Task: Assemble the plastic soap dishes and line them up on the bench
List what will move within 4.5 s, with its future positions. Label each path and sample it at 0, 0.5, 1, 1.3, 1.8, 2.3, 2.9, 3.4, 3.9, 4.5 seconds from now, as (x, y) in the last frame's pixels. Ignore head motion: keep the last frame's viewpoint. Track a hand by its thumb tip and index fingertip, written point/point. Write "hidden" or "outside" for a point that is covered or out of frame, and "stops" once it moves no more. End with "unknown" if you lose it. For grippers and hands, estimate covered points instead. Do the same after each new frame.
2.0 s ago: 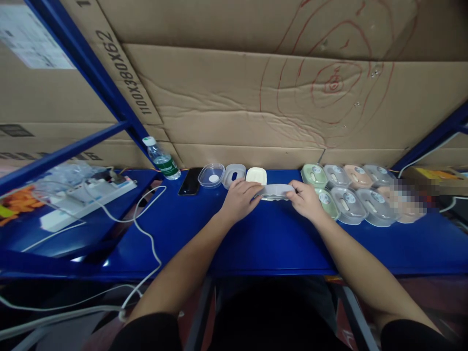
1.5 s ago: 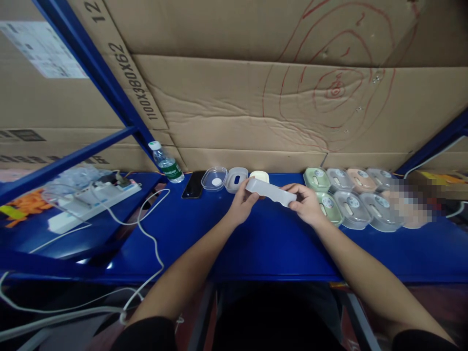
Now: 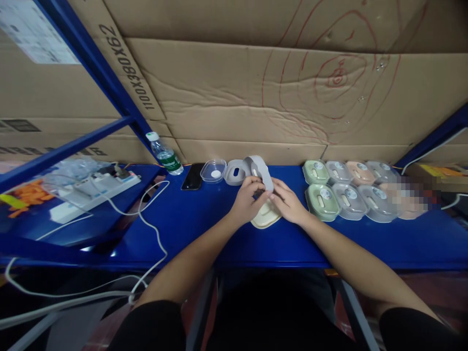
gray soap dish frame: (258, 175) (234, 163) (239, 168) (236, 168) stops
cream soap dish tray: (265, 215) (262, 214) (261, 217) (261, 215) (258, 204) (262, 178) (253, 174) (263, 178) (258, 173) (259, 172)
left hand: (270, 192)/(268, 192) (240, 178)/(240, 177) (242, 179)/(243, 176) (244, 179)/(246, 177) (245, 179)/(248, 176) (246, 180)/(247, 175) (242, 179)/(241, 174) (242, 180)/(239, 176) (241, 179)/(237, 179) (240, 175)/(237, 178)
right hand: (270, 197)/(262, 183) (262, 218)/(257, 200) (262, 239)/(253, 207) (261, 237)/(253, 211) (261, 219)/(260, 220) (270, 195)/(267, 193) (273, 180)/(266, 178) (262, 194)/(262, 183) (267, 186)/(262, 184) (267, 184)/(261, 182)

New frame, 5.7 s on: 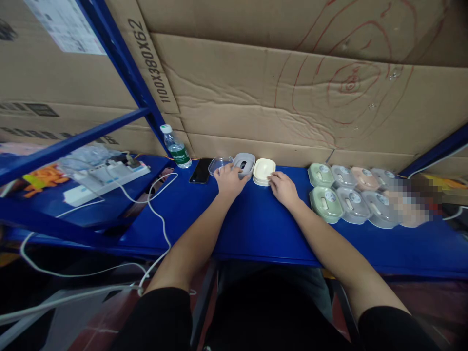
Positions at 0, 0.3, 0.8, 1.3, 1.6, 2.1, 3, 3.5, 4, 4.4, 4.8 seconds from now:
clear soap dish lid: (327, 202) (327, 202) (320, 201) (278, 194) (277, 195) (280, 181) (249, 149) (220, 164) stops
green soap dish frame: (327, 207) (327, 207) (318, 207) (277, 200) stops
left hand: (247, 175)/(241, 172) (250, 176)/(244, 170) (264, 185)/(262, 178) (276, 214)/(278, 187) (274, 213)/(279, 188) (273, 197)/(274, 176) (246, 168)/(239, 165) (221, 168)/(213, 170) (226, 171)/(216, 172) (225, 173)/(217, 171) (224, 173)/(216, 166)
right hand: (271, 182)/(267, 179) (274, 181)/(272, 175) (292, 195)/(299, 192) (285, 210)/(279, 186) (283, 210)/(277, 185) (285, 194)/(285, 173) (305, 166)/(300, 168) (295, 173)/(295, 175) (289, 180)/(289, 179) (281, 205)/(277, 187) (281, 214)/(274, 188)

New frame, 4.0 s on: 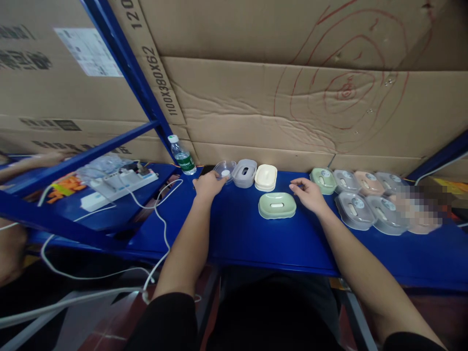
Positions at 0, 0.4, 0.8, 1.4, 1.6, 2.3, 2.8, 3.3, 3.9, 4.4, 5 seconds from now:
green soap dish frame: (277, 205) (277, 205) (278, 205) (279, 187) (277, 189) (283, 187) (292, 188) (257, 158) (245, 168) stops
left hand: (228, 177)/(219, 178) (228, 179)/(220, 177) (227, 179)/(219, 173) (277, 200)/(265, 172) (275, 200)/(263, 172) (276, 206)/(268, 177) (275, 203)/(278, 184) (255, 180)/(249, 177) (247, 179)/(235, 169) (247, 177)/(235, 169) (253, 179)/(242, 166)
right hand: (290, 186)/(290, 184) (282, 210)/(278, 192) (282, 219)/(275, 194) (284, 193)/(282, 182) (281, 198)/(280, 184) (293, 182)/(291, 182) (320, 170)/(297, 179) (300, 175)/(298, 176) (283, 195)/(283, 185) (282, 200)/(281, 190) (288, 206)/(288, 204)

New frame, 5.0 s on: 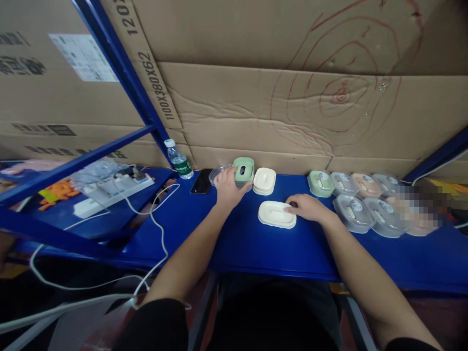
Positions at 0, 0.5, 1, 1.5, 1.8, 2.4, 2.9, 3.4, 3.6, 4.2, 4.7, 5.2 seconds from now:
cream soap dish tray: (277, 214) (281, 193) (281, 173) (263, 180) (262, 179) (262, 177) stops
clear soap dish lid: (321, 181) (321, 181) (321, 181) (321, 181) (321, 181) (321, 181) (321, 181) (299, 186) (296, 187) (288, 197) (287, 184) (268, 170)
green soap dish frame: (321, 186) (321, 186) (321, 186) (321, 186) (321, 186) (321, 186) (321, 186) (299, 191) (296, 192) (289, 205) stops
left hand: (250, 182)/(239, 169) (272, 203)/(272, 192) (243, 177)/(239, 168) stops
right hand: (286, 209)/(287, 207) (293, 189)/(294, 188) (290, 174)/(293, 168) (262, 191)/(271, 173) (261, 192)/(268, 176) (259, 191)/(267, 179) (296, 181)/(305, 168) (294, 194)/(304, 174) (294, 202)/(298, 180) (285, 204)/(283, 185) (297, 177)/(296, 176) (307, 173)/(302, 177)

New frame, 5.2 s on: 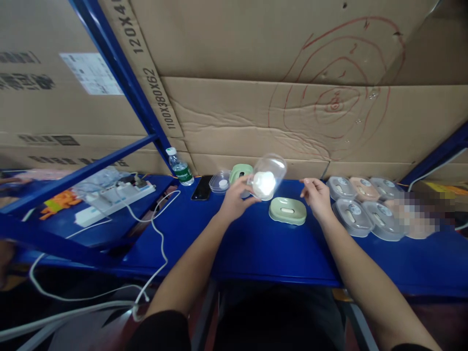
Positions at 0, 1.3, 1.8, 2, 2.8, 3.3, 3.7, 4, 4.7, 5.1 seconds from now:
clear soap dish lid: (267, 176) (220, 178) stops
green soap dish frame: (287, 211) (288, 211) (279, 211) (278, 209) (281, 204) (280, 192) (272, 180) (238, 168) (240, 170) (241, 171)
cream soap dish tray: (287, 211) (288, 211) (281, 212) (280, 210) (280, 220) (280, 220) (280, 220) (280, 220) (278, 218) (276, 205)
left hand: (259, 198)/(252, 194) (220, 188)/(214, 183) (256, 197)/(250, 182) (274, 220)/(272, 193) (260, 206)/(269, 195) (268, 206)/(263, 187) (263, 200)/(258, 195) (238, 181)/(234, 179) (239, 181)/(233, 177) (238, 181)/(232, 173)
right hand: (304, 179)/(300, 183) (289, 208)/(287, 193) (282, 224)/(276, 193) (282, 221)/(276, 190) (286, 213)/(280, 191) (292, 192)/(289, 190) (301, 180)/(293, 180) (286, 195)/(285, 188) (289, 239)/(275, 208) (284, 221)/(277, 200)

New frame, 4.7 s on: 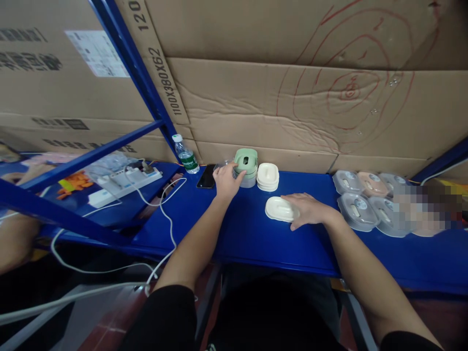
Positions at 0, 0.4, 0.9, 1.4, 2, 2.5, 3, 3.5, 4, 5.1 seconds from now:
cream soap dish tray: (282, 209) (280, 196) (282, 177) (271, 172) stops
gray soap dish base: (358, 213) (358, 213) (358, 213) (358, 213) (358, 213) (358, 213) (358, 213) (358, 213) (322, 203) (283, 203)
clear soap dish lid: (358, 208) (358, 208) (358, 208) (358, 208) (358, 208) (358, 208) (358, 208) (358, 208) (321, 198) (276, 189)
left hand: (244, 171)/(238, 166) (243, 170)/(238, 163) (277, 200)/(280, 187) (273, 189)/(267, 175) (266, 183)/(263, 171) (267, 188)/(265, 177) (267, 188)/(261, 175) (266, 189)/(263, 176) (273, 197)/(273, 183) (260, 179)/(262, 178)
right hand: (292, 230)/(279, 199) (287, 212)/(281, 191) (281, 192)/(286, 177) (282, 189)/(280, 180) (272, 189)/(281, 166) (268, 198)/(276, 172) (267, 197)/(280, 168) (291, 186)/(303, 166) (296, 196)/(297, 176) (275, 213)/(276, 184)

